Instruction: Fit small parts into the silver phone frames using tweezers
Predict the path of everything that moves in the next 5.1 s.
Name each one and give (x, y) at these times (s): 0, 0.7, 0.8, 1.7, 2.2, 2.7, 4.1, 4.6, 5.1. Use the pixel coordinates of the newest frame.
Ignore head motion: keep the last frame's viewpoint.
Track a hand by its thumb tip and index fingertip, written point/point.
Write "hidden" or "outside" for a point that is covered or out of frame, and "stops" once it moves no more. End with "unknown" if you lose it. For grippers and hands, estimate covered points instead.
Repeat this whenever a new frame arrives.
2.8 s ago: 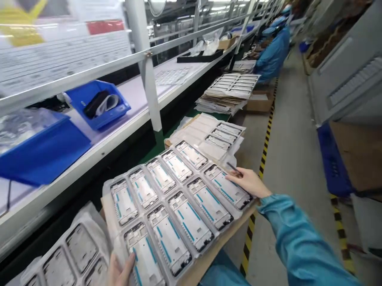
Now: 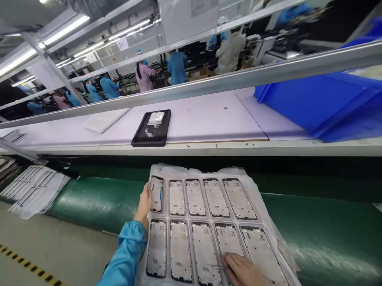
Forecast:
metal tweezers: (220, 265) (197, 240) (185, 227) (167, 208) (167, 215) (107, 238) (118, 226) (165, 180) (169, 181)
left hand: (154, 190)/(152, 182) (156, 129)/(158, 131) (157, 130)/(159, 130) unknown
right hand: (228, 263)/(222, 265) (198, 233)/(197, 238) (186, 221)/(186, 226) (167, 213)/(166, 203) (162, 212)/(161, 205) (105, 233)/(97, 233) (112, 223)/(110, 224) (158, 180)/(164, 182) (160, 181)/(165, 184)

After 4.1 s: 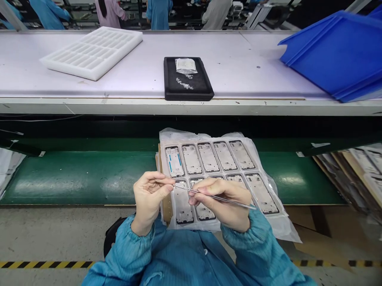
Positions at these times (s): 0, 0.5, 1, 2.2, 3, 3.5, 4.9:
metal tweezers: (216, 197) (188, 145) (184, 147) (184, 147) (182, 147) (185, 143) (182, 146)
left hand: (174, 185)/(163, 176) (171, 156)/(168, 150) (171, 159)/(169, 150) stops
right hand: (195, 196)/(199, 198) (182, 145)/(185, 148) (177, 148)/(178, 151) (177, 148)/(178, 151) (177, 148)/(178, 151) (179, 144)/(181, 147) (176, 147)/(177, 150)

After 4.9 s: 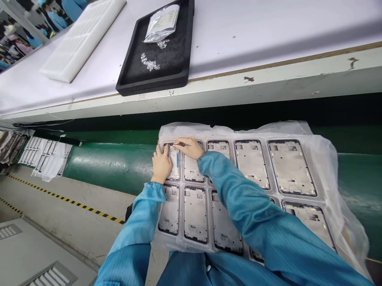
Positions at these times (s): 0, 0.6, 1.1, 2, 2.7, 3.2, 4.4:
metal tweezers: (181, 145) (180, 145) (191, 140) (273, 200) (275, 205) (270, 205) hidden
left hand: (167, 158)/(167, 145) (165, 157)/(166, 145) (159, 148)/(161, 137) (141, 71)/(141, 72) (133, 60)/(135, 52) (146, 69)/(147, 75) unknown
right hand: (173, 146)/(174, 149) (172, 145)/(174, 148) (181, 140)/(185, 144) (259, 198)/(248, 193) (261, 204)/(251, 199) (258, 204)/(250, 198) unknown

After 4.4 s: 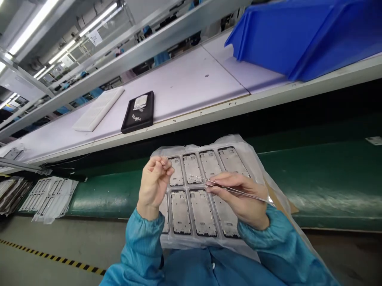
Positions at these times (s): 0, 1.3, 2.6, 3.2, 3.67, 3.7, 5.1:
metal tweezers: (236, 191) (251, 205) (184, 158) stops
left hand: (163, 161)/(161, 163) (182, 177)/(177, 169) (174, 169)/(171, 162) stops
right hand: (209, 191)/(215, 187) (223, 196)/(226, 198) (177, 159)/(181, 162) (178, 159)/(180, 162) (177, 160)/(179, 163) (177, 160)/(179, 163) (178, 158)/(181, 161)

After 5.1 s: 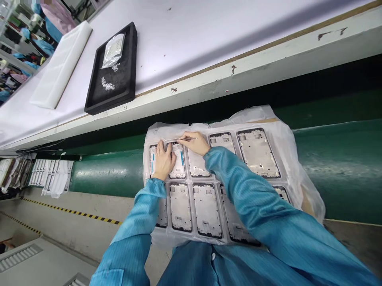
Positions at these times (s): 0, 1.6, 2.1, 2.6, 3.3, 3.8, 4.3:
metal tweezers: (186, 139) (268, 259) (260, 268) (251, 278) outside outside (372, 240)
left hand: (172, 153)/(171, 144) (121, 85)/(116, 82) (114, 91)/(114, 81) (105, 95)/(110, 85) (97, 96)/(94, 84) (97, 97)/(93, 84) (91, 83)/(85, 74)
right hand: (176, 141)/(180, 143) (246, 246)/(245, 238) unknown

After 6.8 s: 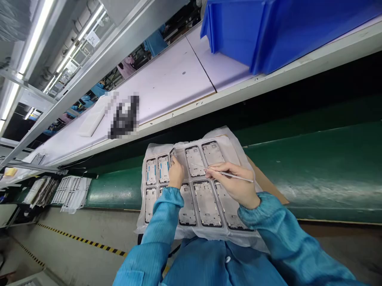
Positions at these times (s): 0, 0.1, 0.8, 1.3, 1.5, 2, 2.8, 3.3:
metal tweezers: (230, 175) (224, 167) (189, 147) (187, 149) stops
silver phone frame: (174, 159) (174, 158) (184, 166) stops
left hand: (179, 166)/(173, 156) (173, 166)/(170, 155) (178, 159)/(177, 152) stops
right hand: (207, 172)/(210, 174) (205, 165)/(207, 168) (181, 149)/(185, 152) (182, 150)/(184, 153) stops

